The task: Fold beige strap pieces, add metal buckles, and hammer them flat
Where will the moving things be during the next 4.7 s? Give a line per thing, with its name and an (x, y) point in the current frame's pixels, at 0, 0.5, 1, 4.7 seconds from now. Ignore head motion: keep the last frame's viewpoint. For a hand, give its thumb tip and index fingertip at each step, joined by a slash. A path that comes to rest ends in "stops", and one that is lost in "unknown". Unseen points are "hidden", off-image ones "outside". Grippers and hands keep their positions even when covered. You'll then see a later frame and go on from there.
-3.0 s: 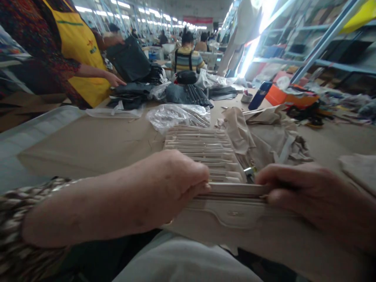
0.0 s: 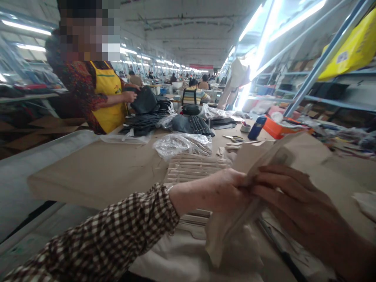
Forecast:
beige fabric panel with zipper: (256, 192) (222, 255) hidden hidden

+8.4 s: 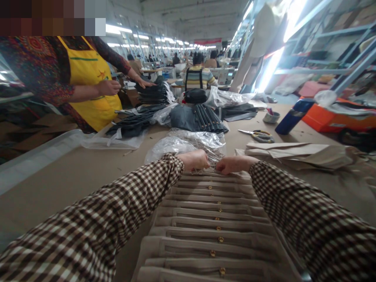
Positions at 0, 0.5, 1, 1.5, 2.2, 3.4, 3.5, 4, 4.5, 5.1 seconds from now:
left hand: (214, 158)/(211, 161) (211, 168)/(209, 170) (211, 169)/(209, 171) (206, 168)/(206, 170) (208, 154)/(207, 158) (209, 175)/(204, 176) (208, 175)/(204, 176) (207, 176)/(203, 177) (202, 173)/(200, 174) (209, 161)/(207, 166)
right hand: (225, 175)/(222, 177) (222, 173)/(213, 168) (220, 173)/(216, 173) (219, 172)/(222, 174) (199, 169)/(205, 164) (214, 173)/(212, 175) (216, 174)/(213, 177) (216, 176)/(211, 178) (216, 173)/(213, 175) (200, 174)/(203, 173)

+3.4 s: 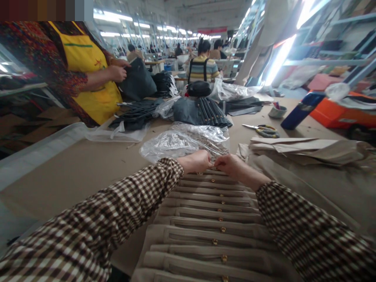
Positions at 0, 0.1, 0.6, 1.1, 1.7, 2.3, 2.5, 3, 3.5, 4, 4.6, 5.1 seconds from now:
left hand: (212, 169)/(207, 169) (212, 169)/(208, 169) (210, 169)/(207, 170) (205, 167)/(203, 167) (212, 154)/(211, 160) (214, 165)/(211, 169) (214, 169)/(209, 172) (217, 167)/(211, 172) (211, 171)/(207, 171) (207, 173)/(205, 173) (207, 167)/(205, 168) (213, 155)/(213, 158)
right hand: (217, 167)/(215, 169) (219, 168)/(216, 170) (219, 170)/(214, 172) (219, 167)/(216, 168) (203, 167)/(207, 166) (217, 165)/(218, 165) (216, 169)/(217, 172) (215, 169)/(216, 169) (219, 171)/(216, 174) (219, 173)/(216, 176) (215, 168)/(212, 171) (202, 170)/(206, 172)

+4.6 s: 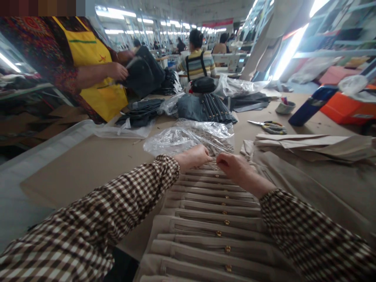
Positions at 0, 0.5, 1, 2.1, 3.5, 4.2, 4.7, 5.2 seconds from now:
bunch of beige pull straps: (203, 161) (205, 161) (204, 168) (202, 171) (207, 178) (205, 177) (208, 175) (209, 181)
left hand: (212, 163)/(209, 163) (218, 151)/(217, 153) (223, 160)/(218, 164) (208, 170)/(207, 173) (218, 179)/(213, 182) (211, 180)/(209, 182) (220, 164)/(221, 169) (225, 174)/(220, 178)
right hand: (219, 163)/(217, 167) (207, 165)/(211, 167) (220, 165)/(222, 163) (222, 173)/(218, 175) (223, 181)/(221, 182) (225, 181)/(223, 184) (213, 174)/(214, 173) (226, 177)/(231, 177)

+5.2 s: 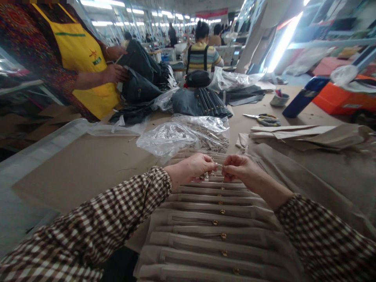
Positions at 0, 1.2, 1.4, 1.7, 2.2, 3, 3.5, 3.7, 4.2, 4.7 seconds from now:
bunch of beige pull straps: (205, 174) (209, 175) (208, 176) (208, 176) (204, 172) (202, 177) (211, 177) (211, 179) (211, 183) (209, 181)
left hand: (220, 167)/(215, 170) (217, 180)/(213, 180) (217, 180)/(214, 181) (216, 180)/(213, 181) (214, 172)/(211, 175) (226, 168)/(218, 174) (220, 179)/(215, 182) (220, 181)/(216, 185) (218, 183)/(216, 187) (216, 185)/(213, 187)
right hand: (221, 169)/(226, 169) (228, 179)/(224, 182) (229, 180)/(224, 182) (227, 180)/(223, 183) (222, 176)/(219, 178) (225, 171)/(221, 173) (230, 180)/(224, 182) (230, 183)/(225, 185) (230, 186)/(226, 189) (228, 186)/(227, 190)

